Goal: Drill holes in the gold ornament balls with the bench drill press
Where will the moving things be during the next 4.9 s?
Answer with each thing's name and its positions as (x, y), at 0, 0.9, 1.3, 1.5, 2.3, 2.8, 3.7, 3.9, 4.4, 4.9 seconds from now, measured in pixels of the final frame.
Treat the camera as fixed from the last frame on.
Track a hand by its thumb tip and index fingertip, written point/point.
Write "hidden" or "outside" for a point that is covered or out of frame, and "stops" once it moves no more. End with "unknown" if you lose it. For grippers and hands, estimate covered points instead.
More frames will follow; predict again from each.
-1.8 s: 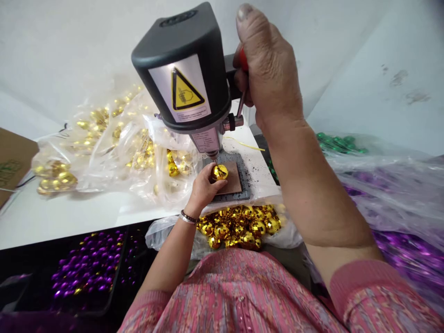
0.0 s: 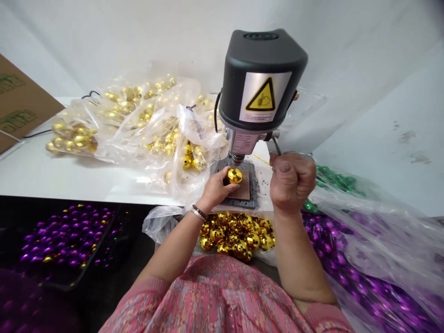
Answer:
gold ornament ball: (235, 176) (233, 187) hidden hidden hidden hidden hidden hidden hidden hidden
gold ornament ball: hidden hidden hidden hidden (212, 188) (225, 174) (233, 176) stops
drill press lever with red knob: (282, 159) (306, 90) (309, 90) (309, 89) (308, 94) (304, 86) (309, 97) (297, 138) (289, 154) (282, 156)
left hand: (237, 185)/(234, 169) (235, 198)/(232, 183) (197, 177)/(200, 170) (197, 165)/(200, 157) (215, 192)/(216, 177) (231, 174)/(225, 172) (238, 184)/(231, 167) (239, 184)/(232, 168) (239, 185)/(235, 173) (238, 184)/(234, 172)
right hand: (277, 169)/(274, 170) (322, 36)/(303, 79) (327, 47)/(308, 81) (331, 44)/(308, 79) (353, 13)/(308, 86) (321, 33)/(304, 76) (326, 54)/(317, 88) (306, 115)/(307, 135) (287, 150)/(283, 166) (277, 166)/(274, 170)

